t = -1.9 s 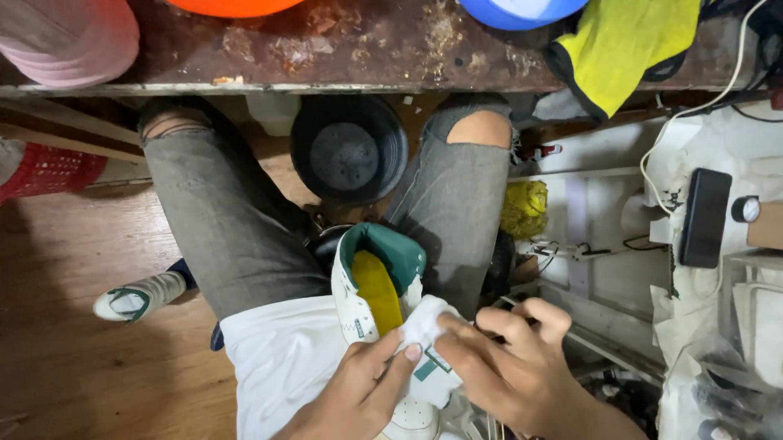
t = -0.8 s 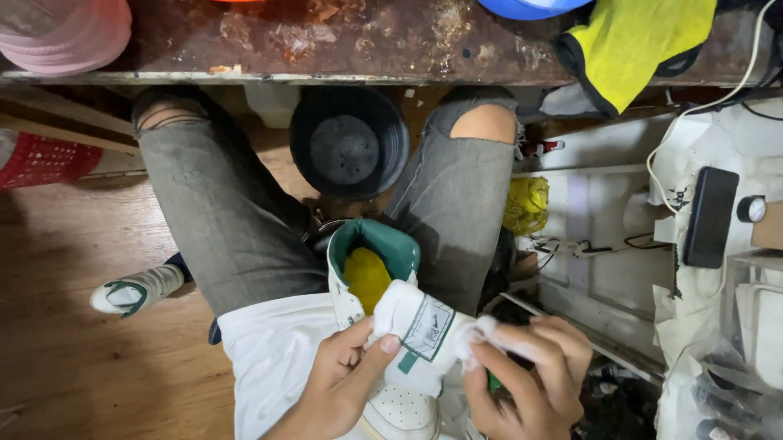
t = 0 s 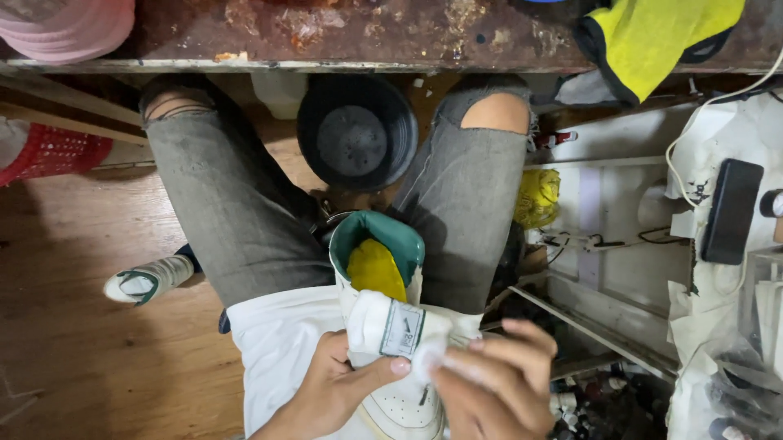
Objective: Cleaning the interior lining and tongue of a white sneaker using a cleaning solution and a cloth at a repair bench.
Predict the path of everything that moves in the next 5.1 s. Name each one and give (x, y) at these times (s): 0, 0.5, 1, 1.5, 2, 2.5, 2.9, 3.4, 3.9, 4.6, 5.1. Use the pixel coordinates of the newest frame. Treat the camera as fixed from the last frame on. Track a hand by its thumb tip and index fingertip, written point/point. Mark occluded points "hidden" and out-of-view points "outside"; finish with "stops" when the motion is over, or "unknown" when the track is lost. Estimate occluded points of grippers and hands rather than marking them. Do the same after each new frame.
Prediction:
small white sponge: (428, 361) (406, 386) (434, 347) (440, 337) (451, 338) (425, 350) (422, 372) (433, 359) (426, 353) (432, 364) (422, 369)
left hand: (408, 366)/(419, 349) (398, 348)/(416, 350) (398, 346)/(413, 342) (400, 345)/(394, 362) (394, 339)/(398, 363) (403, 335)/(380, 358) (407, 331)/(393, 363) (408, 333)/(392, 365) (406, 329)/(395, 364) (410, 332)/(389, 372) (411, 331)/(386, 373)
right hand: (421, 362)/(427, 368) (412, 388)/(404, 404) (436, 373)/(440, 334) (440, 348)/(440, 343) (440, 340)/(444, 337) (426, 345)/(420, 350) (410, 391)/(411, 391) (423, 359)/(429, 366) (416, 359)/(425, 366) (410, 371)/(426, 383) (411, 379)/(413, 389)

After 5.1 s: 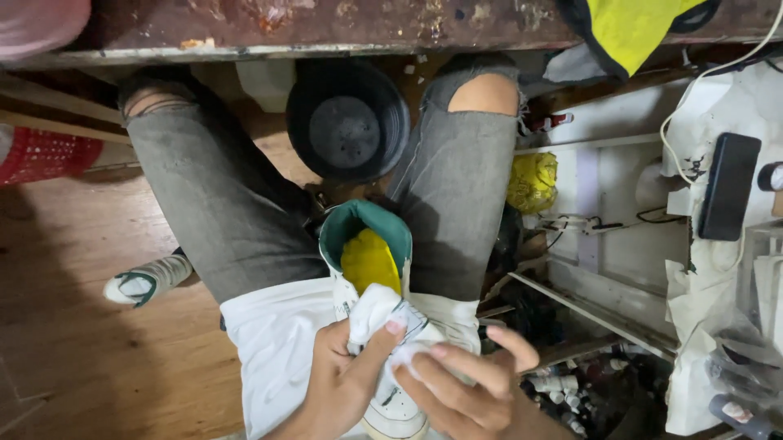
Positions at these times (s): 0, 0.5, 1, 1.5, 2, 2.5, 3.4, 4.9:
small white sponge: (409, 358) (422, 349) (442, 330) (419, 351) (450, 322) (447, 330) (434, 349) (414, 371)
left hand: (398, 321)/(375, 363) (392, 324)/(388, 363) (396, 320)/(380, 365) (397, 322)/(381, 368) (400, 329)/(381, 371) (405, 319)/(386, 369) (406, 320)/(386, 368) (388, 309)/(392, 349)
right hand: (398, 368)/(400, 378) (409, 352)/(431, 354) (418, 336)/(433, 343) (408, 358)/(422, 366) (452, 339)/(441, 338) (426, 339)/(433, 345) (423, 363)/(426, 362) (404, 381)/(407, 392)

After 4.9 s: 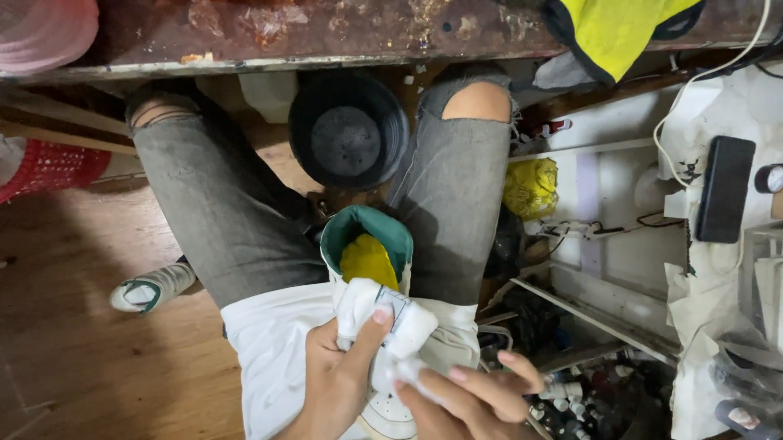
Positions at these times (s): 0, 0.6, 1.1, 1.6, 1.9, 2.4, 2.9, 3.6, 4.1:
small white sponge: (407, 370) (439, 333) (439, 330) (413, 346) (404, 343) (433, 324) (461, 312) (422, 370) (485, 387)
left hand: (383, 310)/(387, 349) (381, 308)/(399, 332) (389, 315)/(386, 365) (390, 312)/(399, 337) (389, 309)/(402, 331) (387, 309)/(390, 343) (390, 319)/(401, 359) (400, 351)/(411, 353) (397, 384)/(425, 366)
right hand: (398, 380)/(400, 390) (440, 338)/(440, 341) (452, 331)/(441, 332) (415, 358)/(413, 358) (407, 356)/(409, 355) (433, 334)/(438, 340) (480, 319)/(475, 318) (409, 388)/(412, 374) (471, 395)/(492, 382)

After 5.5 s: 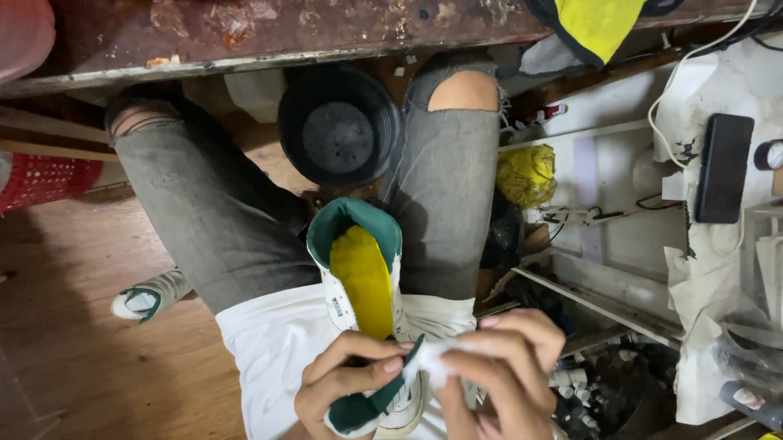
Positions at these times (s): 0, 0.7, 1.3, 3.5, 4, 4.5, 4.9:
white sneaker with green lining: (368, 318) (369, 317) (371, 317) (365, 289) (367, 305) (347, 298) (335, 304)
small white sponge: (434, 362) (418, 369) (418, 349) outside stops
yellow cloth with dark trim: (599, 21) (599, 21) (599, 21) outside (673, 155) (449, 318) (384, 309)
left hand: (390, 396)/(402, 362) (388, 379)/(394, 360) (384, 362)/(389, 349) (395, 295)/(387, 294) (400, 295)/(383, 319) (412, 319)/(410, 290) (407, 344)/(404, 306)
right hand: (430, 364)/(443, 358) (417, 367)/(419, 378) (421, 348)/(425, 347) outside unknown

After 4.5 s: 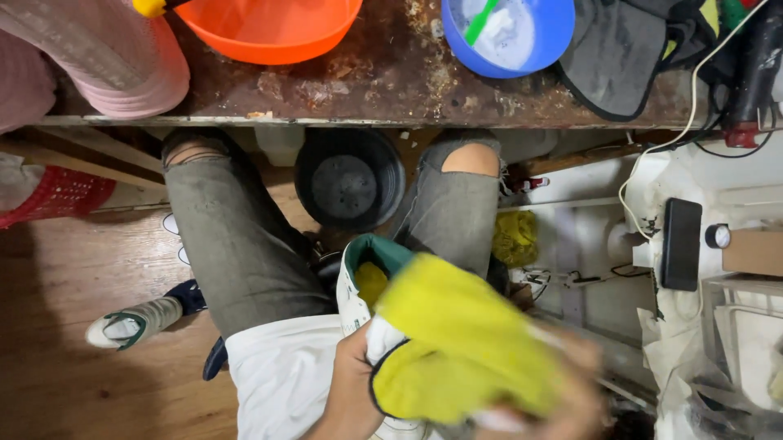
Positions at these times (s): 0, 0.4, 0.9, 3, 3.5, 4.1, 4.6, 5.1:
white sneaker with green lining: (371, 324) (361, 328) (360, 329) hidden (366, 283) (403, 365) (391, 320) (393, 306)
yellow cloth with dark trim: (465, 342) (414, 330) (420, 326) (383, 361) (395, 361) (420, 410) (407, 361) (413, 354)
left hand: (428, 346)/(426, 321) (425, 367)/(420, 335) (425, 355)/(426, 343) unknown
right hand: (449, 413)/(475, 318) (424, 391)/(410, 305) (443, 376)/(448, 345) (415, 389)/(415, 303) (398, 381)/(448, 380) outside (407, 367)/(411, 341) (435, 335)/(439, 304)

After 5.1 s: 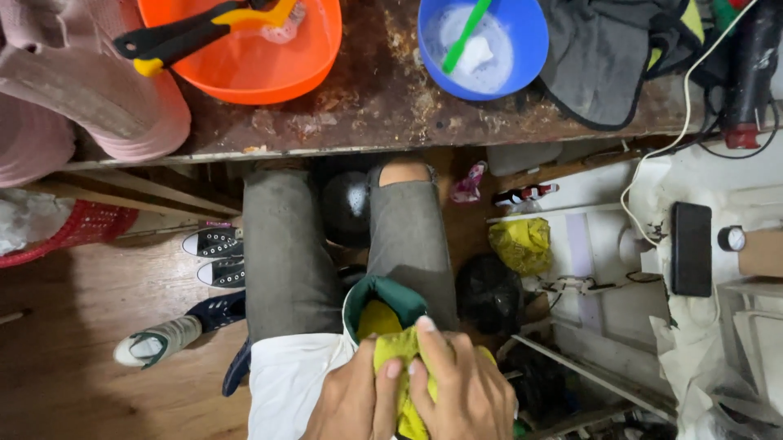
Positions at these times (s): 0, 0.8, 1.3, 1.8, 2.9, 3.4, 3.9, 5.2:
white sneaker with green lining: (384, 328) (375, 309) (366, 312) (383, 303) (368, 310) (365, 322) (370, 320) (375, 325)
yellow cloth with dark trim: (410, 373) (405, 359) (397, 349) (402, 341) (382, 364) (391, 383) (399, 377) (403, 387)
left hand: (382, 359)/(395, 351) (382, 340)/(387, 327) (363, 349)/(372, 357) (386, 347)/(394, 322) (391, 373)/(388, 338) (356, 335)/(360, 374) (391, 366)/(396, 339) (404, 367)/(406, 358)
right hand: (423, 355)/(424, 325) (429, 348)/(409, 334) (418, 339)/(423, 330) (417, 342)/(407, 324) (412, 365)/(408, 344) (382, 382)/(397, 341) (418, 370)/(428, 332) (404, 399)/(447, 299)

